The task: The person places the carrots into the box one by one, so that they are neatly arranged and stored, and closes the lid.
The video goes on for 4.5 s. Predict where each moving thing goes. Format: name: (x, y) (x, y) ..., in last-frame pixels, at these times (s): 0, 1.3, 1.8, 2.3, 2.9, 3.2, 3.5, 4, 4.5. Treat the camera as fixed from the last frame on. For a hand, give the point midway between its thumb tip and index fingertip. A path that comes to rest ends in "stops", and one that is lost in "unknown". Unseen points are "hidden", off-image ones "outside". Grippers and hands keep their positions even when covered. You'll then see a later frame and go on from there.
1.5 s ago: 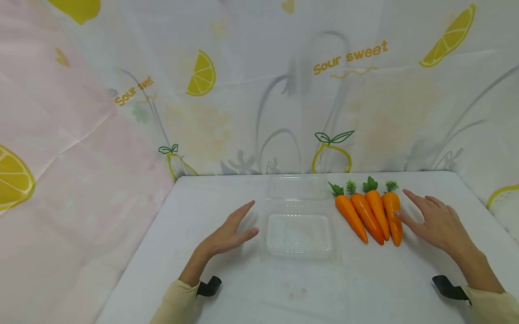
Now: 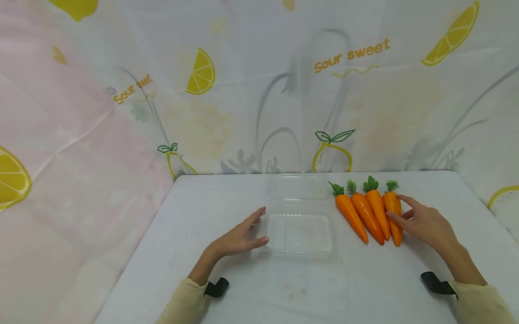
orange toy carrot with feathery top: (393, 213) (397, 210) (379, 206) (357, 205) (332, 207) (321, 210) (310, 216) (304, 230) (300, 239)
right hand: (392, 209) (395, 204) (378, 199) (354, 199) (329, 202) (317, 207) (306, 213) (297, 228) (294, 238)

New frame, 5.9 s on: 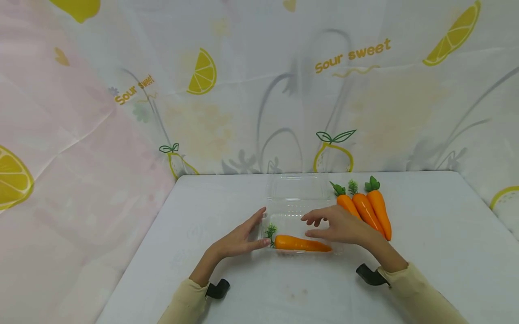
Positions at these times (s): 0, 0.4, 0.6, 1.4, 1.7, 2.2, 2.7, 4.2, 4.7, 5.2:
right hand: (300, 230) (316, 216) (325, 212) (358, 207) (365, 206) (374, 206) (377, 207) (379, 210) (379, 209) (373, 202)

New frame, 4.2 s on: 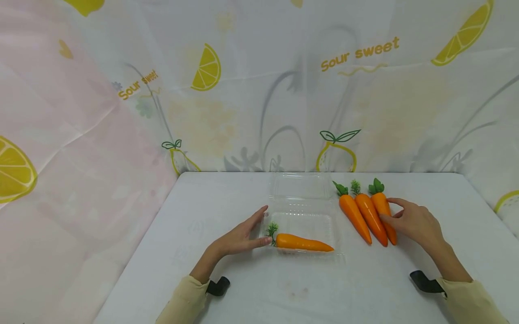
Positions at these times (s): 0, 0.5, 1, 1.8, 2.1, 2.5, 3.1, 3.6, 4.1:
orange toy carrot with broad leaves: (384, 212) (384, 210) (378, 205) (355, 200) (342, 202) (327, 204) (309, 214) (302, 224) (302, 230)
right hand: (383, 211) (383, 210) (377, 203) (355, 198) (341, 200) (325, 202) (305, 214) (298, 226) (299, 232)

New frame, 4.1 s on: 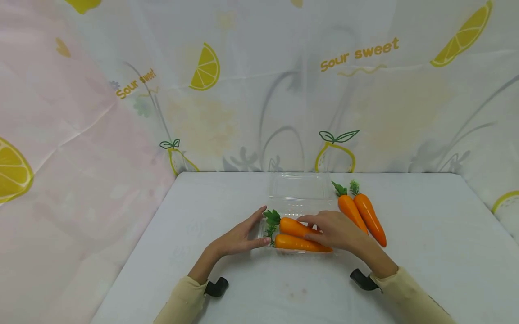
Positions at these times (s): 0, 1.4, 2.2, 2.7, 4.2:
right hand: (298, 233) (319, 216) (349, 210) (358, 214) (371, 213)

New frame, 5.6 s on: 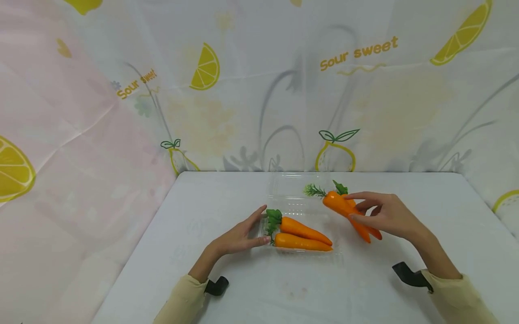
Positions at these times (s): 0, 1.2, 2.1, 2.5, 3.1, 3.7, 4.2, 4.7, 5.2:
glossy dark orange toy carrot with feathery top: (347, 211) (315, 215) (306, 218) stops
right hand: (345, 210) (311, 212) (301, 217) (300, 217) (298, 219) (303, 215) (319, 205) (336, 205) (347, 207)

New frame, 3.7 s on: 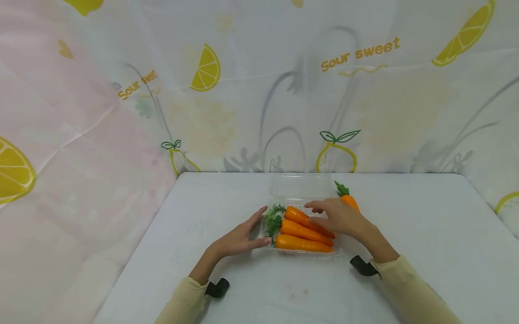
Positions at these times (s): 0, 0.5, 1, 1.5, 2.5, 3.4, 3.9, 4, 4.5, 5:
orange toy carrot with pointed leaves: (351, 207) (351, 207) (351, 207) (356, 215) (355, 214) (355, 214) (356, 211) (356, 210) (351, 207) (338, 203)
right hand: (304, 216) (321, 207) (337, 206) (348, 209) (350, 213) (350, 212) (352, 210) (352, 208) (347, 204) (335, 202)

